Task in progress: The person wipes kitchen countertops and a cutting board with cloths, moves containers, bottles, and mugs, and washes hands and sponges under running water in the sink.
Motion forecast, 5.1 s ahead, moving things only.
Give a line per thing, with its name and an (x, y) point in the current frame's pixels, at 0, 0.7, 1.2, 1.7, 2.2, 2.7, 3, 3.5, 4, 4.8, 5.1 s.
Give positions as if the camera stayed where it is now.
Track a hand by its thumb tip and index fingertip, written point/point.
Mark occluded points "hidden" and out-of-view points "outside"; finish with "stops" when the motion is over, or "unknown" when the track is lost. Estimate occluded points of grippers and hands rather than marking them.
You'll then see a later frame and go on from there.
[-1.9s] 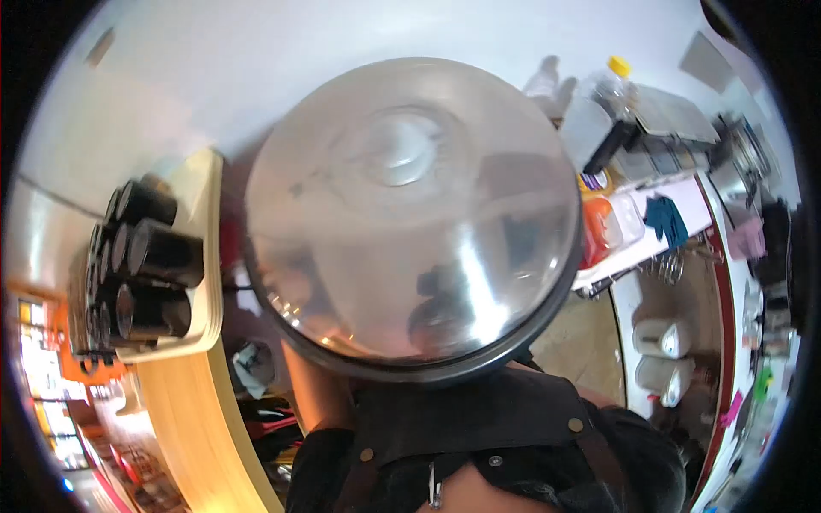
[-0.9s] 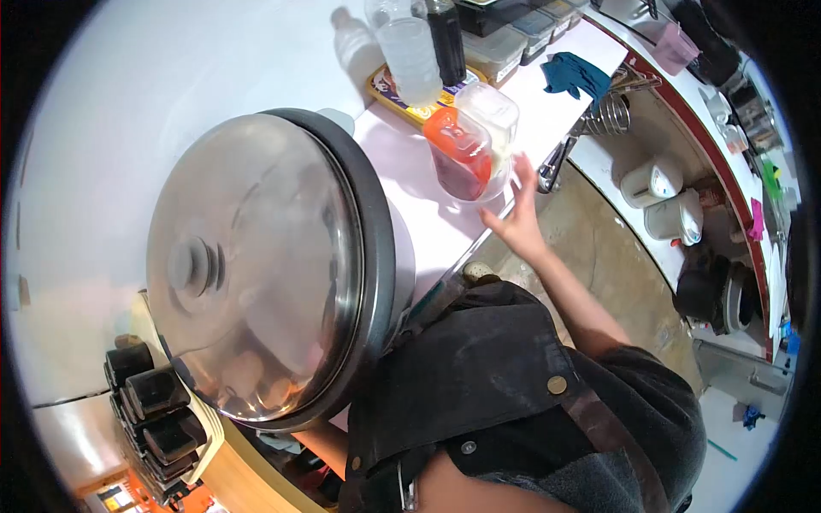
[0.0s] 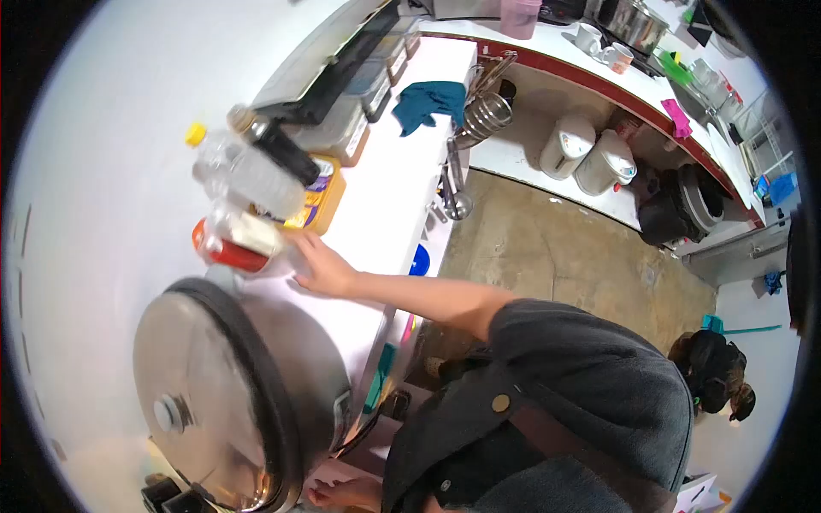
pink cloth: (676, 118) (676, 118) (676, 118) (668, 100) (651, 67) (731, 119) (701, 108) (704, 109) (667, 104) (661, 86) (682, 120)
white cutting board: (729, 160) (729, 160) (729, 160) (729, 160) (734, 152) (731, 110) (739, 125) (744, 133) (743, 135) (737, 135) (734, 135)
left hand: (307, 486)/(305, 483) (584, 124)/(577, 115) (679, 96)/(682, 96) (687, 105)/(683, 94) (666, 72)/(663, 65) (732, 115)/(736, 117) (708, 103)/(711, 105) (710, 105)/(711, 102) (681, 102)/(673, 88) (673, 87)/(670, 78) (695, 116)/(686, 106)
right hand: (300, 277)/(291, 235) (662, 168)/(664, 161) (697, 169)/(696, 168) (745, 207)/(744, 209) (757, 190)/(754, 188) (747, 131)/(742, 125) (755, 148)/(749, 141) (763, 162)/(758, 155) (765, 172)/(763, 167) (765, 171)/(762, 169) (762, 167)/(757, 159)

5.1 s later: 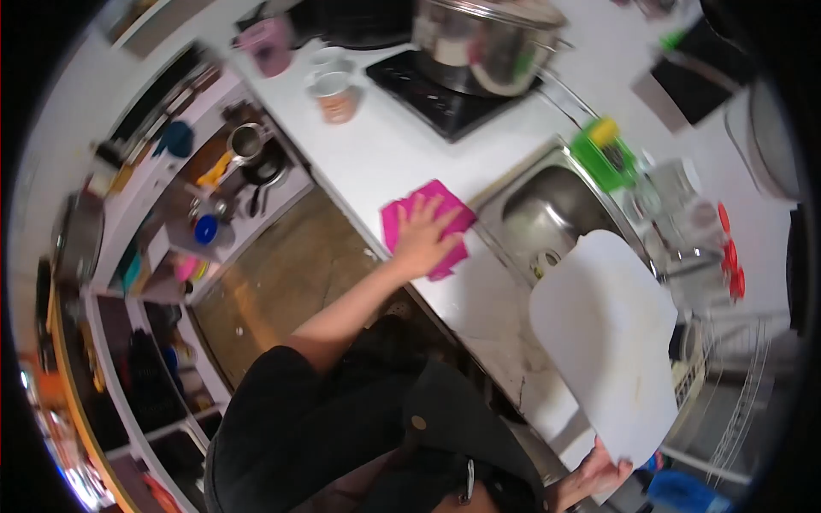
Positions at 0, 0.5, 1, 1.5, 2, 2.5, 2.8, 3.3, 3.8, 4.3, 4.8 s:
pink cloth: (427, 228) (429, 229) (432, 229) (432, 229) (432, 229) (432, 229) (432, 229) (434, 237) (576, 376) (635, 335) (544, 239)
white cutting board: (607, 344) (330, 257) (144, 228) (124, 216) (120, 224) stops
round lidded tub with dark contents: (684, 341) (684, 341) (684, 341) (684, 341) (684, 341) (684, 341) (684, 341) (684, 341) (684, 341) (678, 339) (669, 349)
left hand: (457, 236)/(455, 207) (226, 266)/(250, 244) (120, 287)/(122, 276) (110, 261)/(111, 258) (105, 258)/(116, 247) (143, 241)/(153, 236) (195, 235)/(203, 232) (397, 240)/(415, 229) (575, 365)/(595, 369) (653, 356)/(663, 336) (565, 242)/(575, 224)
right hand: (622, 462)/(643, 430) (475, 378)/(474, 321) (163, 221)/(168, 209) (135, 192)/(136, 193) (147, 189)/(148, 197) (281, 328)/(289, 334) (311, 388)/(317, 390) (448, 435)/(452, 428) (598, 471)/(601, 464) (685, 338)/(711, 324) (672, 356)/(699, 329)

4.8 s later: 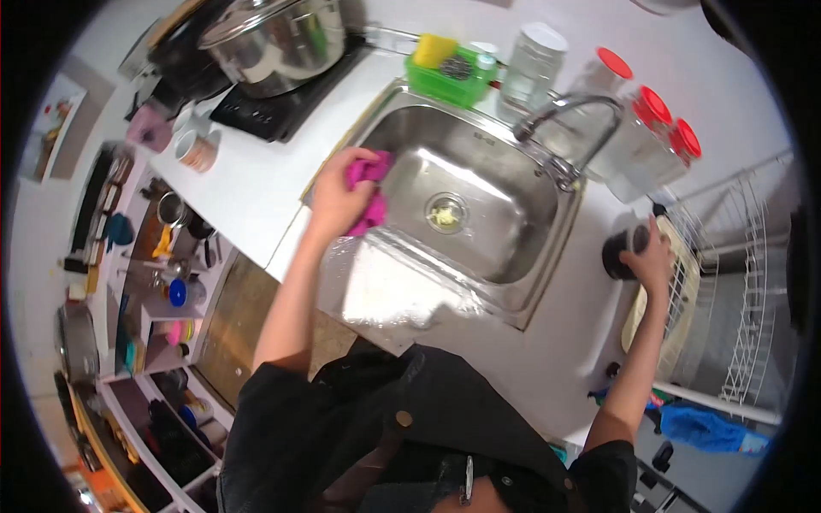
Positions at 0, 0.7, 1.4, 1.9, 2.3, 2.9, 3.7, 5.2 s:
pink cloth: (366, 190) (385, 79) (259, 206) (215, 258) (290, 207) (331, 139) stops
round lidded tub with dark contents: (627, 253) (583, 308) (350, 197) (221, 165) (229, 161) stops
left hand: (370, 184)/(374, 160) (395, 70)/(392, 55) (260, 198)/(265, 172) (201, 244)/(207, 237) (274, 190)/(281, 172) (476, 195)/(484, 189) (440, 161)/(446, 158) (460, 210)/(461, 213)
right hand: (626, 261)/(653, 216) (574, 311)/(616, 265) (318, 218)/(329, 136) (212, 188)/(206, 149) (274, 152)/(280, 127) (548, 161)/(538, 165) (477, 196)/(475, 200) (525, 210)/(517, 220)

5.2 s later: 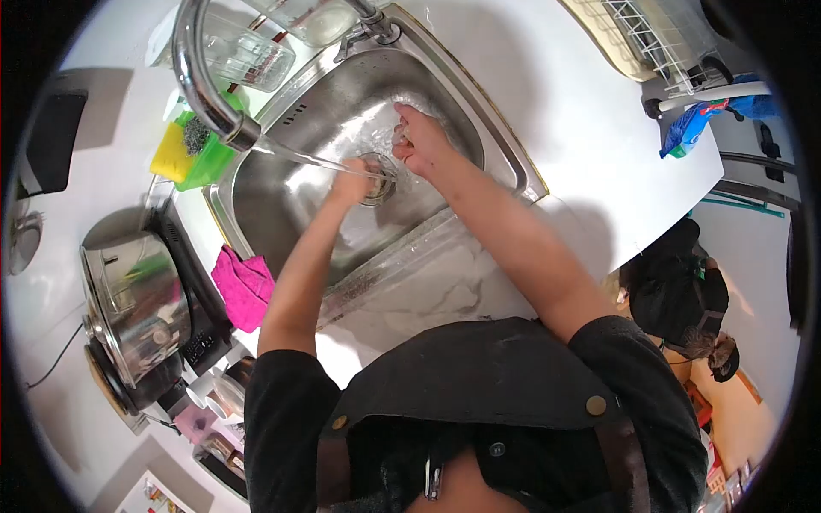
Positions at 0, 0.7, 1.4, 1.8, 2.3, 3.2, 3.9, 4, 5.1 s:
left hand: (370, 167)/(375, 166) (386, 161)/(385, 164) (369, 158)/(371, 155) (387, 190)/(385, 185) (375, 179)/(377, 175) (365, 167)/(372, 157) (298, 235)/(301, 215) (305, 232)/(305, 212) (337, 171)/(338, 151)
right hand: (397, 103)/(405, 119) (399, 124)/(405, 122) (390, 115)/(397, 118) (387, 116)/(392, 117) (381, 132)/(384, 127) (699, 286)/(677, 290) (552, 209)/(551, 205) (551, 206)/(550, 203) (650, 255)/(642, 266)

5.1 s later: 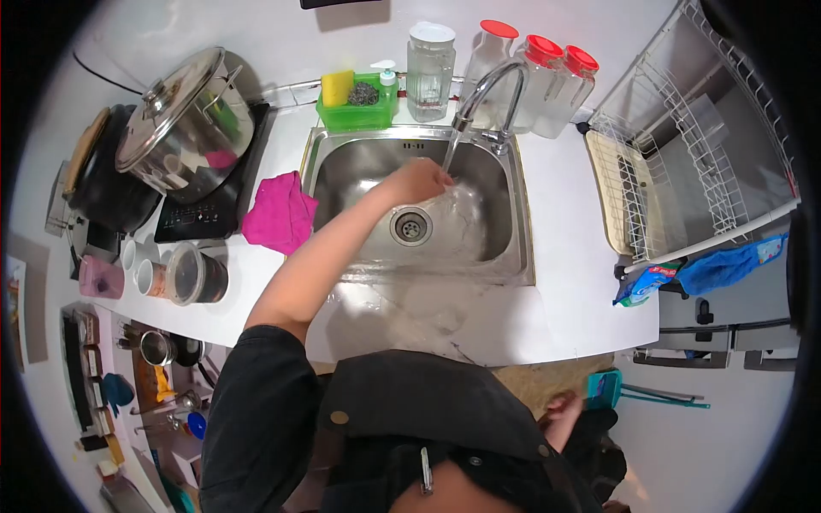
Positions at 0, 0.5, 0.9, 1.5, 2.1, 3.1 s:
green plastic sponge caddy: (358, 108) (359, 104) (343, 113) (425, 221) (434, 227) (431, 228)
yellow sponge: (337, 87) (339, 85) (319, 96) (412, 195) (423, 203) (438, 163)
green drain tray with steel scourer: (363, 94) (363, 94) (346, 103) (432, 213) (440, 223) (492, 195)
left hand: (441, 189)/(447, 181) (340, 119)/(343, 105) (327, 130)/(327, 118) (403, 232)/(410, 226) (425, 211)/(418, 186) (435, 152)/(444, 145)
right hand: (576, 387)/(567, 393) (447, 190)/(442, 196) (418, 184)/(426, 192) (466, 180)/(456, 195) (443, 210)/(453, 197) (526, 188)/(524, 188)

